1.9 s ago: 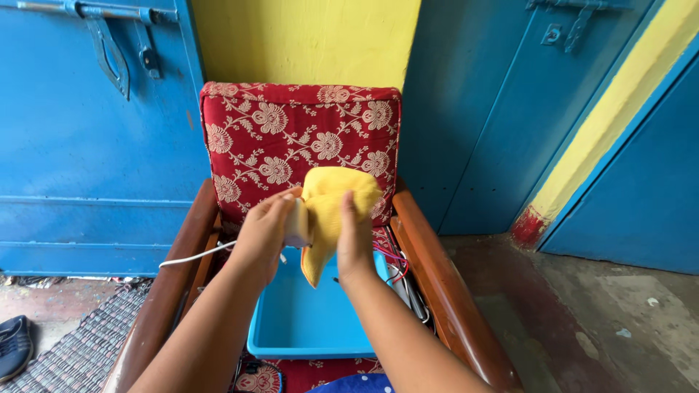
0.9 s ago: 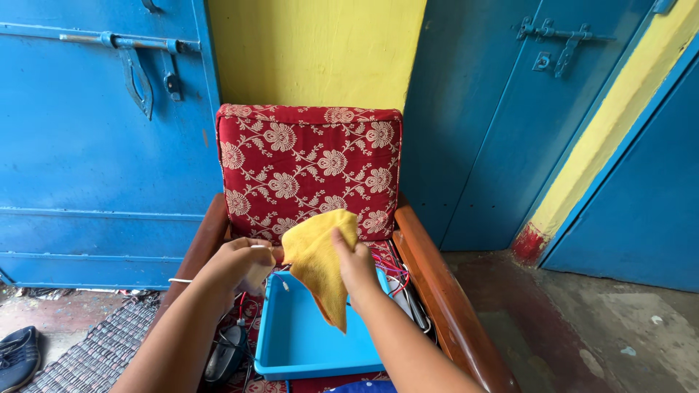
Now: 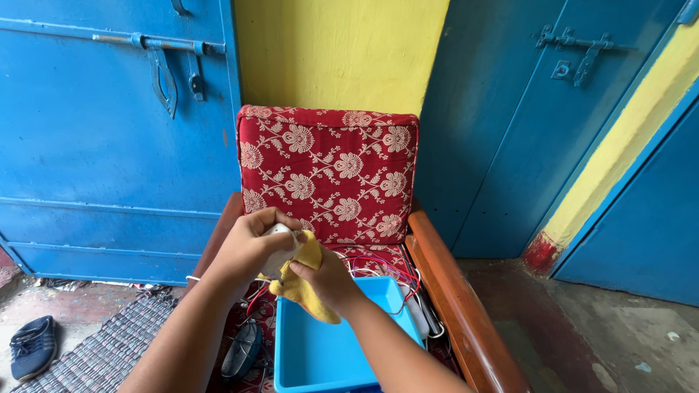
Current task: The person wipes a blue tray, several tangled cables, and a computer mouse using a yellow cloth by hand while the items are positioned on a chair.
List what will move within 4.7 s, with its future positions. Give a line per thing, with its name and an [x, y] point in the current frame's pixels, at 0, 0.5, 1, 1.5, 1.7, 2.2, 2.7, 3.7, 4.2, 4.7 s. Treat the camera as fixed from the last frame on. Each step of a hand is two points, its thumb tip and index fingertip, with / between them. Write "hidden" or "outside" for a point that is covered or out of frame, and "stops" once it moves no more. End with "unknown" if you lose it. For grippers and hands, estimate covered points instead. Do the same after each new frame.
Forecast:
yellow cloth: [300, 282] [299, 273] [348, 178] [369, 275] [372, 257] [318, 255] [334, 272] [340, 269] [380, 291] [355, 273]
white charger with cable: [278, 246] [259, 239] [244, 234] hidden hidden hidden hidden [328, 352] [293, 354] [299, 348]
left hand: [290, 240]/[296, 231] [267, 232]/[273, 217] [261, 236]/[259, 222] [280, 249]/[277, 251] [284, 250]/[281, 250] [309, 241]/[308, 238] [303, 262]/[300, 258] [326, 274]/[317, 273] [284, 305]/[285, 305] [332, 270]/[333, 265]
right hand: [292, 266]/[289, 253] [302, 254]/[305, 247] [357, 185]/[349, 167] [360, 266]/[370, 241] [369, 239]/[381, 233] [323, 254]/[321, 223] [346, 260]/[338, 245] [351, 260]/[345, 247] [392, 279]/[382, 268] [371, 257]/[356, 249]

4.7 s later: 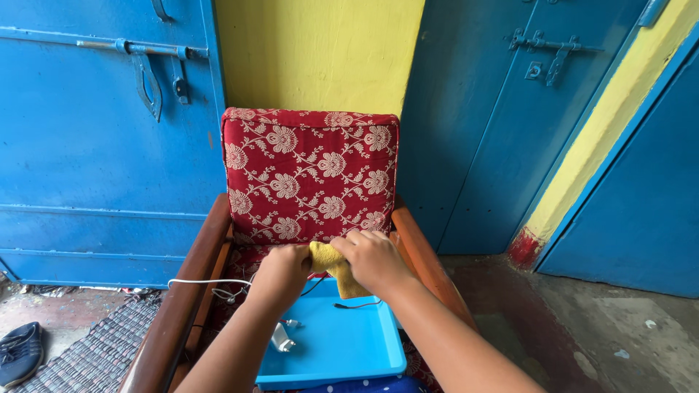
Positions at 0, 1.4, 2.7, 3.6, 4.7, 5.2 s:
yellow cloth: [333, 265] [377, 241] [369, 264] [382, 281] [327, 320] [315, 330]
white charger with cable: [281, 337] [275, 333] [276, 333] [281, 331] [288, 311] [291, 314]
left hand: [312, 263]/[313, 258] [270, 243]/[269, 245] [261, 281]/[255, 269] [253, 293]/[249, 299] [278, 328]/[275, 312] [285, 333]/[283, 313]
right hand: [348, 250]/[334, 242] [394, 232]/[383, 223] [384, 256]/[377, 248] [396, 270]/[392, 265] [337, 318]/[336, 305] [326, 329]/[324, 314]

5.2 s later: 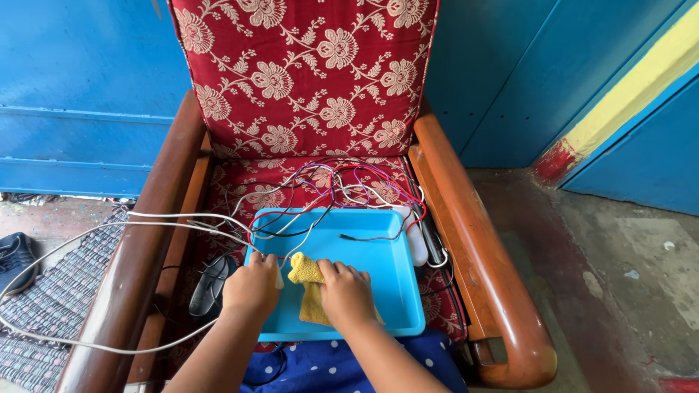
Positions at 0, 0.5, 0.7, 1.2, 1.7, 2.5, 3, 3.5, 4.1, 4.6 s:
yellow cloth: [309, 286] [305, 278] [299, 277] [304, 278] [304, 276] [303, 273] [322, 243] [319, 219] [383, 209] [313, 197]
white charger with cable: [275, 277] [223, 265] [192, 278] [200, 261] [210, 251] [195, 263] stops
white cable: [191, 215] [191, 215] [191, 215] [191, 215] [191, 215] [190, 208] [261, 169] [286, 249] [315, 199] [327, 316]
left hand: [272, 286]/[270, 263] [238, 277]/[208, 247] [214, 282]/[170, 267] [199, 267]/[185, 241] [199, 257]/[193, 234] [170, 236]/[175, 224] [217, 185]/[246, 161] [296, 205]/[304, 200] [263, 220]/[268, 206] [293, 195]/[294, 188]
right hand: [323, 284]/[321, 266] [317, 276]/[318, 261] [312, 275]/[316, 261] [314, 273]/[319, 260] [309, 272]/[318, 258] [308, 268]/[315, 253] [330, 227]/[345, 218] [308, 208]/[315, 182] [391, 212]/[403, 188] [310, 205]/[314, 188]

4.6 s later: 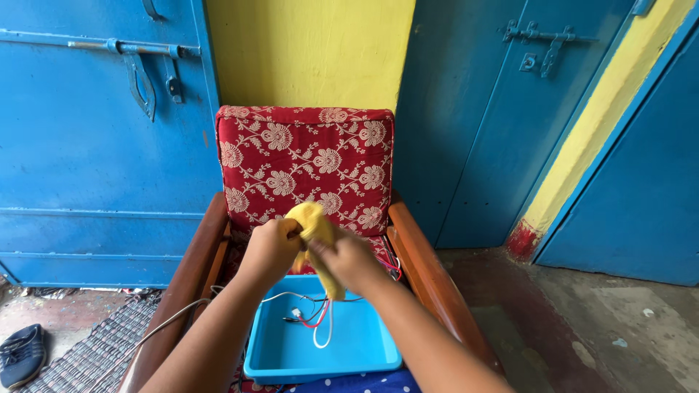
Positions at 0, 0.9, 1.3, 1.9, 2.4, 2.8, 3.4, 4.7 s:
yellow cloth: [313, 238] [332, 232] [390, 228] [334, 243] [321, 254] [351, 235] [374, 250] [341, 258]
white cable: [323, 327] [298, 229] [300, 227] [300, 304] [266, 316] [301, 234] [278, 262] [275, 297]
left hand: [301, 238]/[302, 235] [281, 227]/[279, 226] [237, 228]/[233, 230] [284, 284]/[278, 269] [295, 253]/[299, 256] [271, 236]/[272, 237] [195, 283]/[199, 279] [286, 259]/[280, 258]
right hand: [312, 241]/[314, 234] [343, 244]/[348, 227] [400, 236]/[404, 219] [361, 240]/[350, 230] [346, 248]/[336, 242] [373, 233]/[359, 221] [395, 245]/[385, 239] [362, 251]/[354, 245]

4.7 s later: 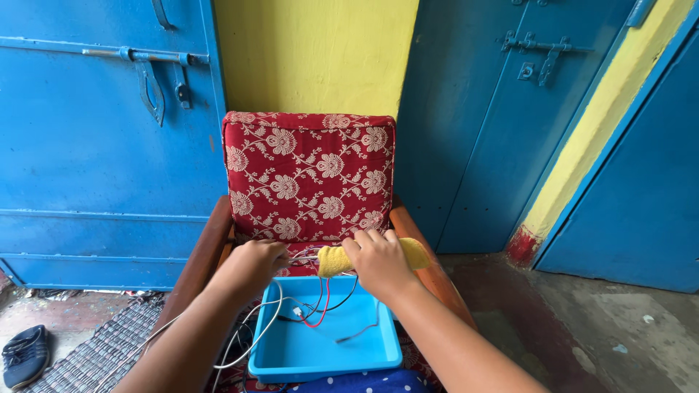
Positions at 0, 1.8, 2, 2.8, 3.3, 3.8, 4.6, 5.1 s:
yellow cloth: [341, 260] [322, 276] [400, 266] [349, 279] [349, 289] [345, 293] [355, 296] [317, 254]
white cable: [277, 297] [239, 330] [189, 296] [217, 326] [220, 331] [232, 334] stops
thin black cable: [306, 314] [306, 314] [306, 314] [306, 314] [306, 314] [306, 314] [320, 280] hidden
left hand: [288, 261]/[282, 260] [260, 287]/[266, 279] [161, 311]/[165, 306] [201, 310]/[197, 313] [205, 306]/[192, 296] [284, 315]/[287, 310] [312, 290]/[309, 290] [315, 264]/[316, 258]
right hand: [361, 253]/[353, 248] [346, 272]/[337, 264] [403, 269]/[403, 252] [359, 291]/[361, 268] [361, 300]/[363, 283] [350, 304]/[356, 287] [355, 296]/[367, 291] [323, 264]/[329, 241]

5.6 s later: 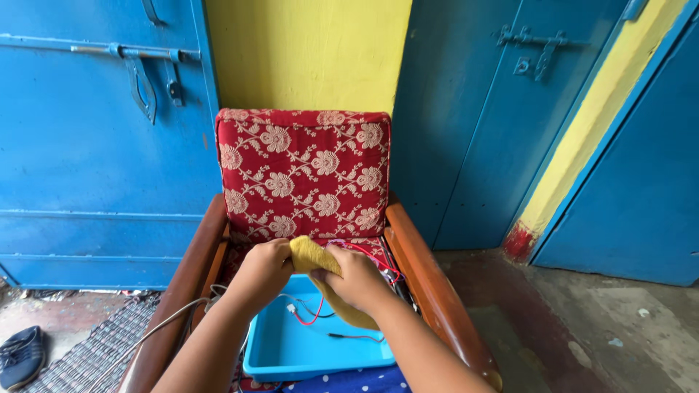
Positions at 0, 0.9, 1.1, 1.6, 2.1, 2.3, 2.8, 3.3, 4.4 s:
yellow cloth: [315, 260] [317, 268] [283, 289] [328, 277] [318, 265] [302, 271] [365, 273] [309, 268] [308, 257]
thin black cable: hidden [279, 287] [254, 304] [276, 283] [274, 281] [282, 280] [281, 280] [284, 276] [284, 271]
left hand: [297, 262]/[298, 257] [224, 318]/[217, 316] [253, 315]/[258, 297] [232, 293]/[236, 286] [257, 302]/[257, 274] [287, 286]/[287, 278] [206, 291]/[208, 288] [286, 285]/[286, 279] [290, 273]/[292, 269]
right hand: [314, 274]/[325, 261] [348, 268]/[335, 258] [312, 283]/[305, 279] [351, 278]/[342, 267] [344, 266]/[335, 258] [328, 266]/[318, 261] [385, 281]/[380, 271] [337, 273]/[328, 262] [339, 257]/[331, 253]

